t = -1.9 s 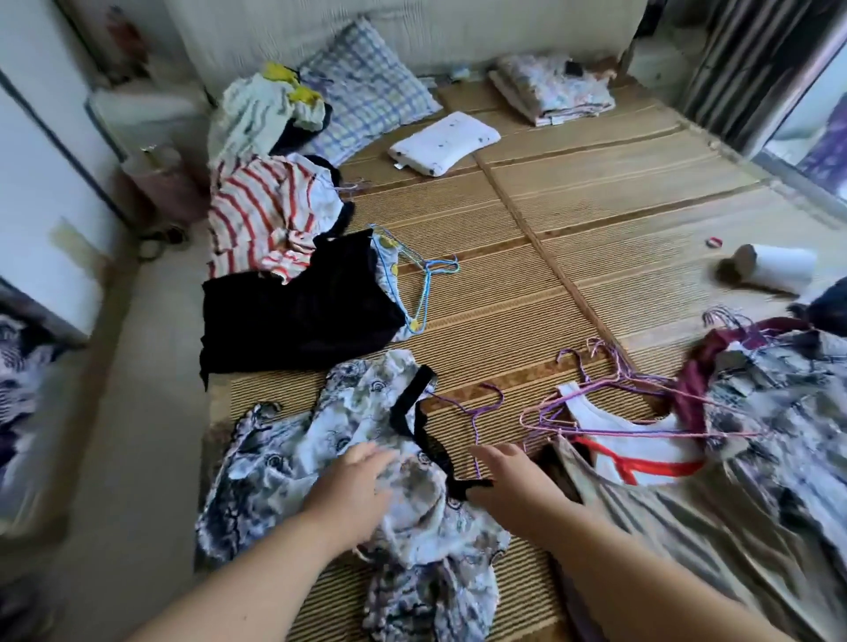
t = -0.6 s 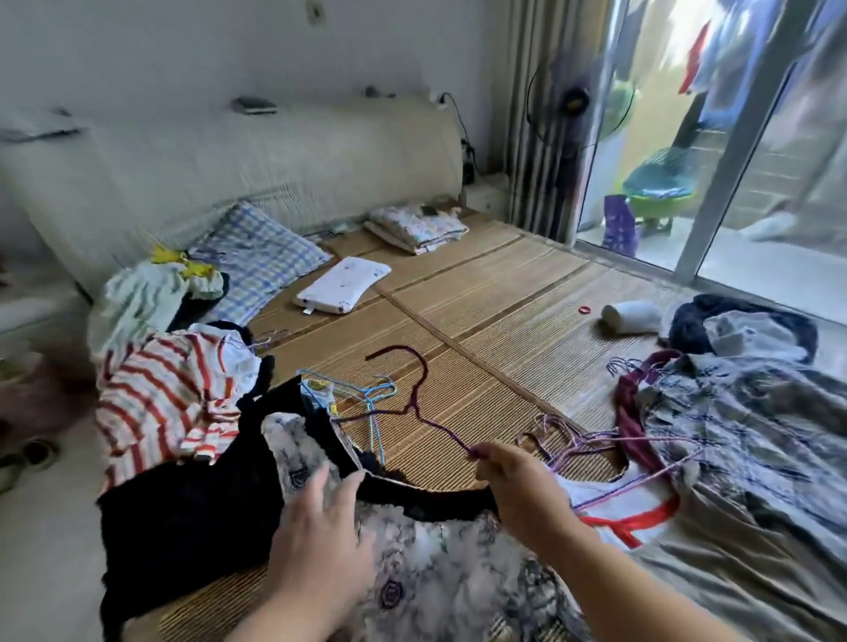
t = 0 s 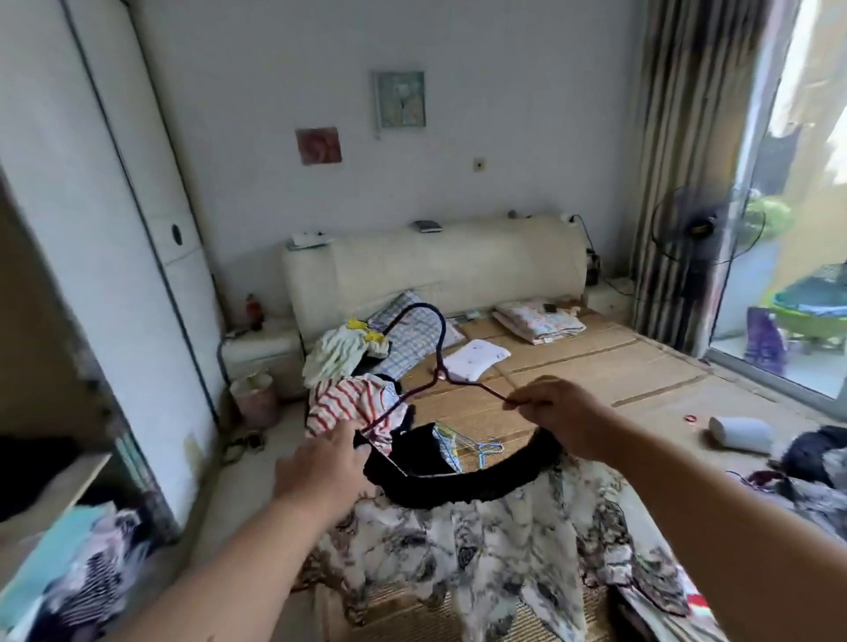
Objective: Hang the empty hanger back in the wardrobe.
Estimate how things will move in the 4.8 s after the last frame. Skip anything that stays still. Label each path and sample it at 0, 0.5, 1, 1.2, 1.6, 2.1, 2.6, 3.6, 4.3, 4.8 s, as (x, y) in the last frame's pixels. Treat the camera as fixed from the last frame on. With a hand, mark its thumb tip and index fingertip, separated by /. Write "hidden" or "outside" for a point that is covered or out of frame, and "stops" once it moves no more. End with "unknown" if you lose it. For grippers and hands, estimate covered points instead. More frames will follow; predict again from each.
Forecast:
black-collared floral blouse on purple hanger: (463, 543) (243, 588) (39, 550) (68, 504) (167, 407) (213, 356) (232, 340) (360, 363) (376, 366) (344, 341)
bunch of hangered clothes with red-striped shirt: (355, 408) (355, 408) (355, 408) (355, 408) (355, 408) (355, 408) (355, 408) (355, 408) (381, 414) (365, 374)
left hand: (365, 439)/(355, 426) (112, 437)/(124, 432) outside/(19, 425) (57, 380)/(75, 374) (176, 296)/(192, 297) (243, 292)/(246, 295) (278, 298)/(279, 304) (380, 344)/(376, 345) (385, 354)/(381, 354) (363, 329)/(366, 328)
right hand: (516, 410)/(498, 408) (318, 400)/(325, 410) (161, 416)/(158, 421) (177, 392)/(175, 397) (211, 356)/(212, 358) (260, 338)/(262, 337) (284, 345)/(286, 347) (388, 376)/(405, 374) (388, 401)/(405, 406) (369, 358)/(370, 356)

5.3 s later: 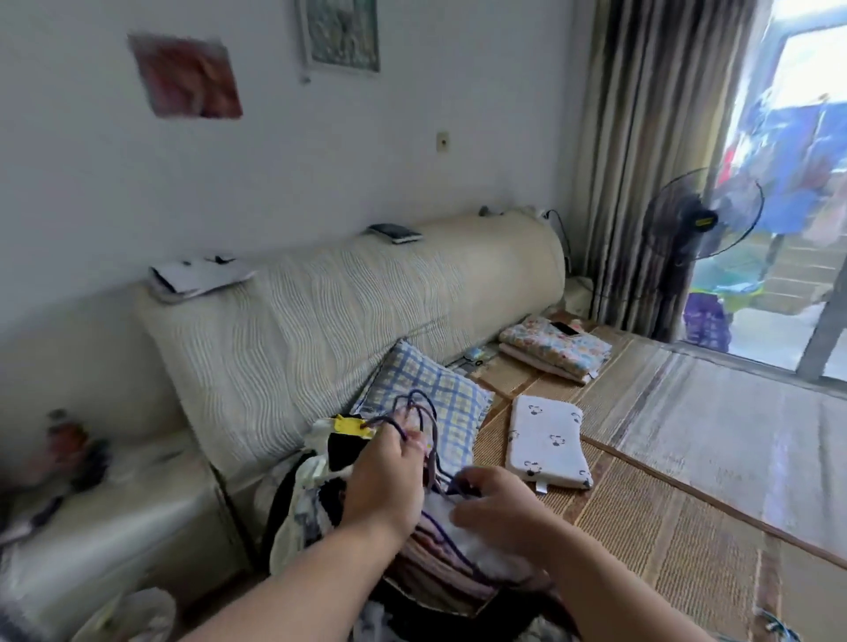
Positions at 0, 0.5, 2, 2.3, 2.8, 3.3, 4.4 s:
black-collared floral blouse on purple hanger: (443, 619) outside hidden hidden hidden hidden hidden
bunch of hangered clothes with red-striped shirt: (457, 563) outside hidden hidden hidden hidden hidden
left hand: (413, 421)/(412, 414) (237, 260)/(241, 280) unknown
right hand: (459, 516)/(453, 511) (258, 451)/(316, 458) unknown

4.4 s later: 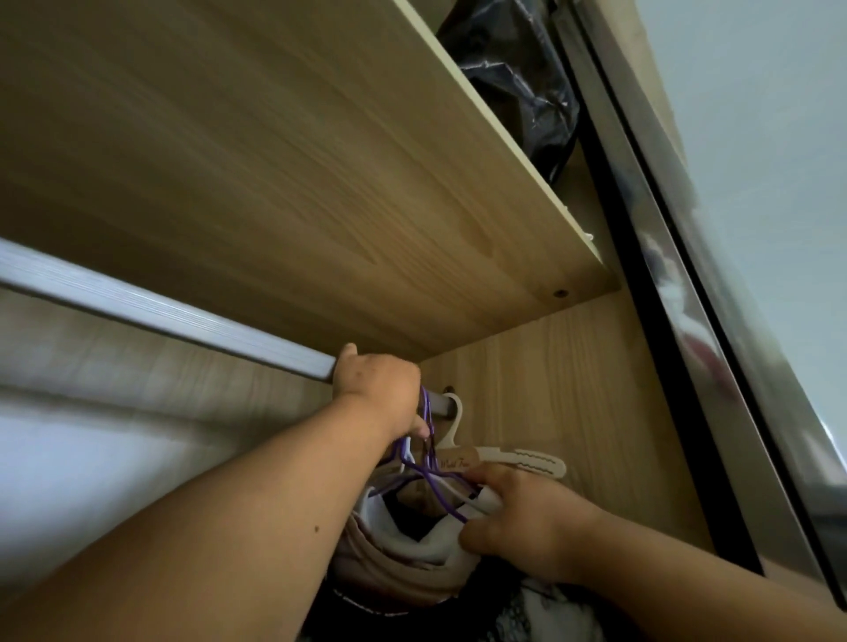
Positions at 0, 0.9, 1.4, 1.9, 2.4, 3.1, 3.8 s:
black-collared floral blouse on purple hanger: (490, 619) outside stops
bunch of hangered clothes with red-striped shirt: (404, 556) outside stops

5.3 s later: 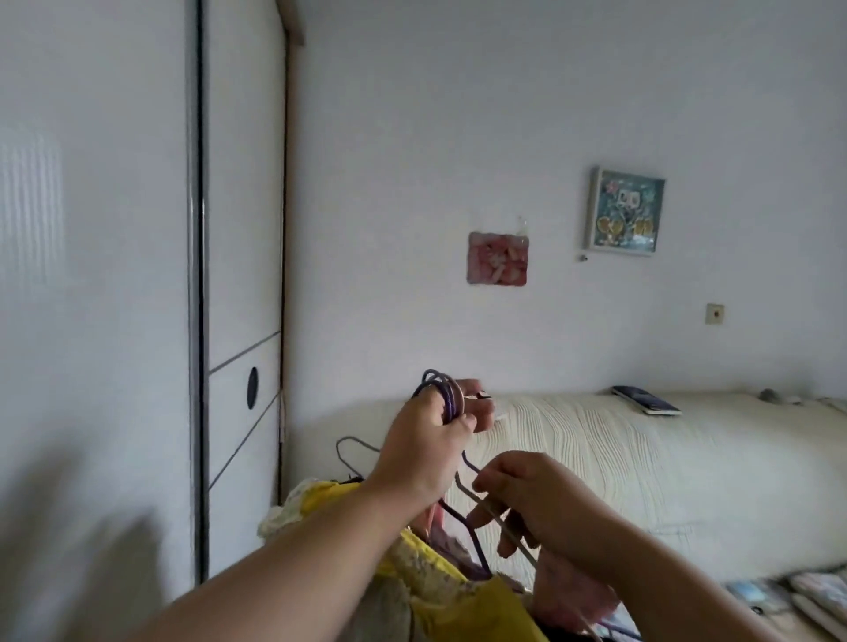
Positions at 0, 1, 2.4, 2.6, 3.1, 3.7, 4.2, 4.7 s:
bunch of hangered clothes with yellow-collared dress: (430, 596) outside hidden hidden hidden hidden hidden hidden

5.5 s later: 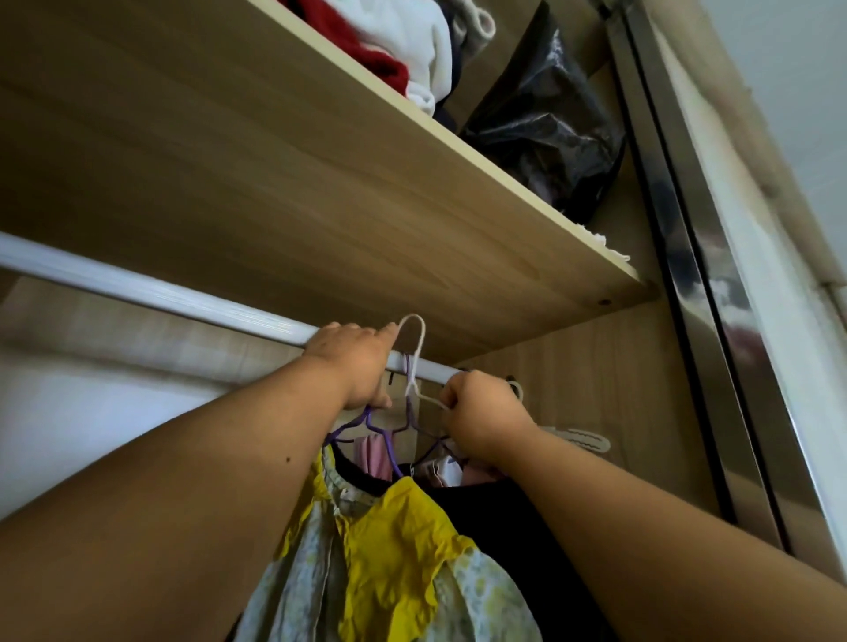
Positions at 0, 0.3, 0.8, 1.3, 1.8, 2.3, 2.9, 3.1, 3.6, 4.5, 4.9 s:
bunch of hangered clothes with yellow-collared dress: (384, 563) (354, 569) (355, 565) (426, 561) hidden hidden hidden hidden hidden hidden hidden
left hand: (397, 396)/(397, 313) (384, 398)/(398, 323) (403, 393)/(414, 331) (441, 397)/(441, 341) outside unknown
right hand: (452, 407)/(449, 417) (401, 425)/(410, 436) (457, 453)/(447, 445) (455, 431)/(463, 432) outside unknown

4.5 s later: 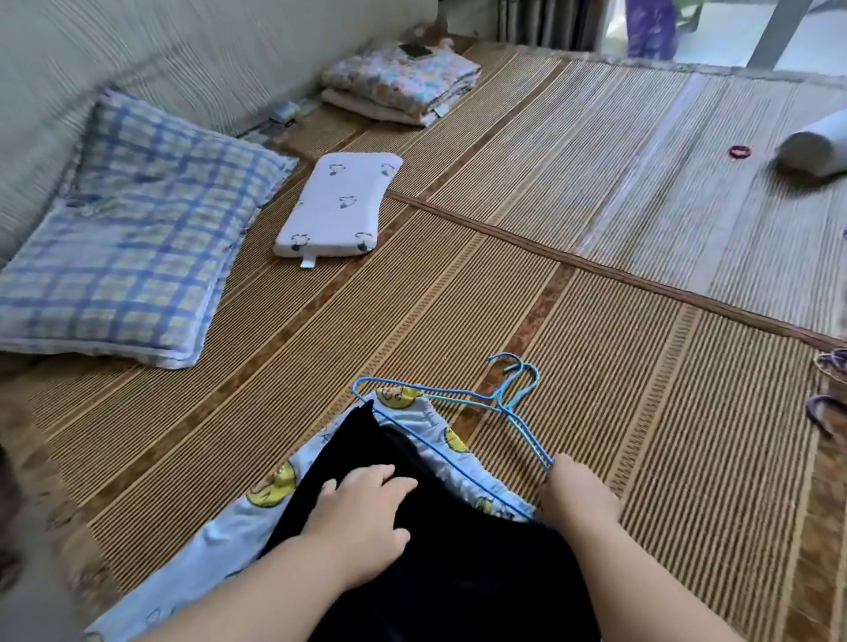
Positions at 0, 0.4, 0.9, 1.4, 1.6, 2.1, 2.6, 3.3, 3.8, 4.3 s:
black and light-blue pants on blue hangers: (443, 569) (409, 544) outside hidden hidden hidden hidden hidden hidden hidden
left hand: (406, 521)/(412, 465) (351, 444)/(326, 351) unknown
right hand: (552, 482)/(553, 481) (475, 465)/(461, 450) unknown

